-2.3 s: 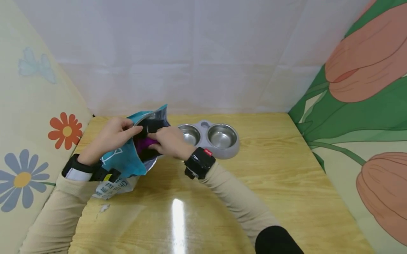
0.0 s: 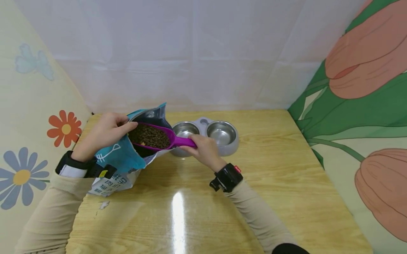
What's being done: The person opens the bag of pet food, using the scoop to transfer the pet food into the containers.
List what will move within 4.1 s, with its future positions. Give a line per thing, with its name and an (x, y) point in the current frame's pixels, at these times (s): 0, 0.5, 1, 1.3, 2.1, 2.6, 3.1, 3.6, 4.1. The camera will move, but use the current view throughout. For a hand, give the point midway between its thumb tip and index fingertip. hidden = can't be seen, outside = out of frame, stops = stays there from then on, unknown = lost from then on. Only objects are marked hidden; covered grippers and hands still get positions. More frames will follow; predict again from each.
purple plastic scoop: (163, 138) (167, 137) (174, 135) (182, 134) (210, 133) (210, 132) (202, 133) (196, 132) (196, 130)
right hand: (192, 145) (199, 144) (208, 141) (215, 141) (241, 144) (240, 142) (232, 139) (224, 133) (218, 129)

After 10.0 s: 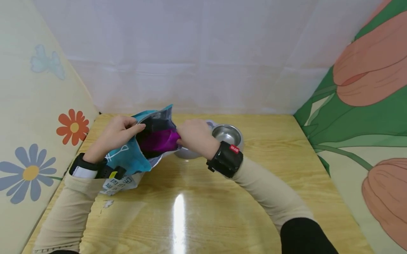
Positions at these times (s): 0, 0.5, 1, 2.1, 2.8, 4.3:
purple plastic scoop: (163, 140) (161, 146) (152, 145) (150, 144) (146, 147) (147, 140)
right hand: (189, 141) (176, 137) (166, 138) (164, 135) (157, 140) (154, 140)

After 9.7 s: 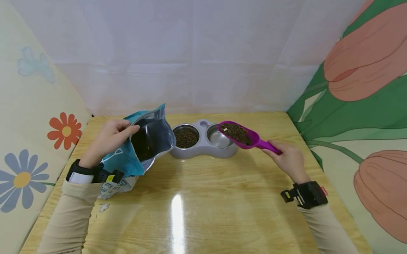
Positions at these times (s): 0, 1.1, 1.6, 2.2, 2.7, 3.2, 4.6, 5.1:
purple plastic scoop: (247, 137) (238, 135) (238, 132) (240, 128) (239, 124) (240, 125) (246, 125) (256, 129)
right hand: (274, 147) (262, 135) (263, 132) (263, 125) (262, 119) (260, 121) (263, 146) (269, 149)

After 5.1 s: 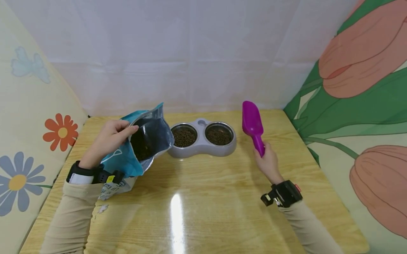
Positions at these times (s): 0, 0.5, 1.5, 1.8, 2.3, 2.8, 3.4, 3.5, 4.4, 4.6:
purple plastic scoop: (254, 126) (254, 133) (249, 140) stops
right hand: (267, 146) (268, 152) (263, 159) (262, 160) (262, 160) (262, 156) (249, 150) (246, 149) (212, 137) (201, 136)

